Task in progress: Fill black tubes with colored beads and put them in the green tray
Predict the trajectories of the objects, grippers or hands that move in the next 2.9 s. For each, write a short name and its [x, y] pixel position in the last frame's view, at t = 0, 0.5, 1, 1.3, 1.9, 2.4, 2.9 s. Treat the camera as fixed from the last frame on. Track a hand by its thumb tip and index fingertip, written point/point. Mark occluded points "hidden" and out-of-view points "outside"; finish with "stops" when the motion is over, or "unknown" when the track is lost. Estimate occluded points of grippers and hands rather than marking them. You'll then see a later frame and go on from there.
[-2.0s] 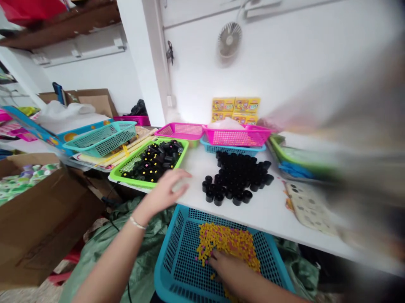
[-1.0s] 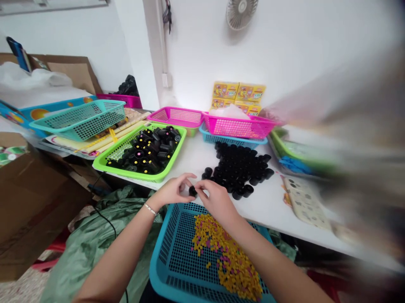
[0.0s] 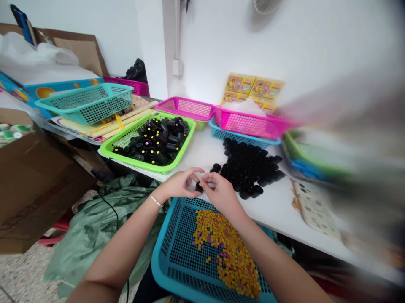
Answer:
black tube: [199, 186] [199, 186] [199, 187] [200, 186] [199, 187] [199, 187] [199, 205]
yellow bead: hidden [201, 185] [201, 184] [201, 184] [200, 184] [199, 185] [197, 201]
left hand: [199, 194]/[204, 173] [200, 195]/[204, 172] [200, 195]/[204, 172] [199, 196]/[204, 173] [200, 196]/[204, 171] [199, 195]/[202, 172] [203, 210]/[208, 201]
right hand: [202, 183]/[201, 180] [203, 183]/[201, 179] [202, 184]/[201, 181] [200, 185]/[199, 182] [199, 186]/[200, 183] [201, 176]/[203, 179] [228, 255]/[224, 262]

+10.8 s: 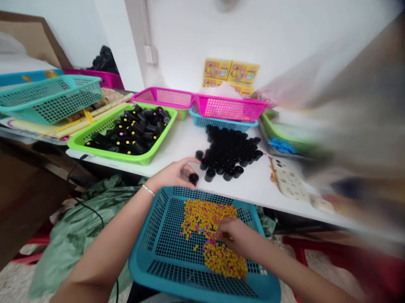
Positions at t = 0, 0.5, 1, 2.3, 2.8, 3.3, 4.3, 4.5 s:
black tube: [194, 178] [191, 178] [191, 179] [182, 174] [108, 139] hidden hidden hidden
black tube: [209, 175] [209, 175] [209, 175] [209, 175] [209, 175] [204, 177] [194, 177] [192, 178]
left hand: [194, 190]/[199, 163] [191, 189]/[198, 161] [190, 189]/[196, 161] [191, 189]/[193, 166] [122, 141]/[118, 128] [210, 183]/[208, 175] [197, 185]/[194, 176] [193, 186]/[194, 171]
right hand: [227, 238]/[218, 245] [196, 177]/[192, 176] [192, 176]/[190, 172] [183, 176]/[184, 178] [226, 255]/[214, 252] unknown

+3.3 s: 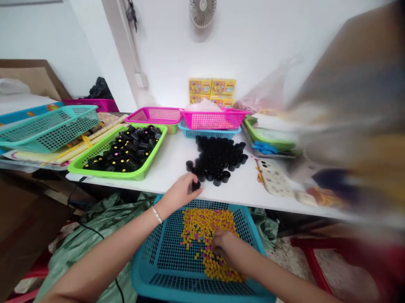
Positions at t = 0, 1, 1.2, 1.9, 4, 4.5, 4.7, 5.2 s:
black tube: [196, 185] [185, 186] [183, 187] [180, 188] hidden hidden hidden hidden
black tube: [190, 166] [190, 166] [190, 166] [190, 166] [186, 184] stops
left hand: [200, 190]/[197, 183] [189, 193]/[185, 185] [185, 195]/[184, 180] [181, 199]/[184, 175] [186, 192]/[188, 182] stops

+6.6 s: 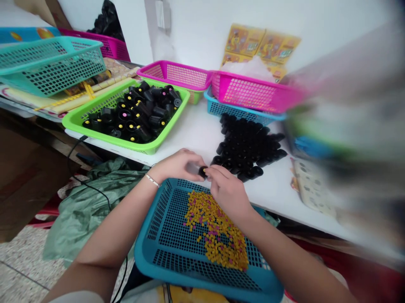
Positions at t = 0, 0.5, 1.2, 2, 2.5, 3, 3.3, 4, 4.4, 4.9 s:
black tube: [203, 172] [202, 170] [202, 171] [88, 111] hidden hidden hidden hidden hidden hidden
black tube: hidden hidden [217, 162] [217, 162] [217, 162] [210, 173] [211, 176] [210, 176] [211, 177] [203, 178]
left hand: [204, 181]/[204, 171] [203, 180]/[203, 171] [203, 179]/[203, 170] [107, 116]/[93, 90] [196, 163]/[203, 149] [212, 182]/[214, 171] [212, 186]/[215, 175] [211, 186]/[216, 176] [210, 185]/[213, 175] [202, 183]/[207, 170]
right hand: [216, 177]/[201, 172] [211, 181]/[200, 171] [214, 182]/[201, 168] [219, 241]/[207, 230] [228, 244]/[220, 247] [227, 196]/[217, 194] [218, 176]/[209, 177] [224, 190]/[210, 175] [230, 181]/[211, 174] [232, 200]/[216, 183]

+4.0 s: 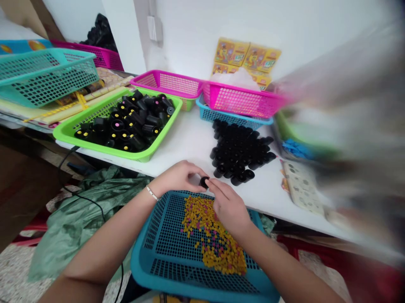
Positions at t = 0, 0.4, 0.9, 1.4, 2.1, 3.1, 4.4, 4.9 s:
black tube: [204, 182] [205, 182] [196, 184] [96, 109] hidden hidden hidden hidden
black tube: hidden hidden [219, 173] [219, 173] [211, 176] [204, 183] [88, 106] [81, 107]
left hand: [205, 191]/[209, 181] [205, 191]/[207, 181] [195, 189]/[200, 176] [106, 102]/[99, 91] [213, 183]/[215, 171] [201, 191]/[211, 161] [93, 99]/[91, 91] [185, 148]/[192, 142]
right hand: [218, 195]/[204, 181] [223, 186]/[204, 180] [226, 204]/[209, 189] [219, 252]/[208, 245] [219, 247]/[215, 249] [204, 178]/[201, 170] [214, 250]/[204, 236] [214, 255]/[205, 248]

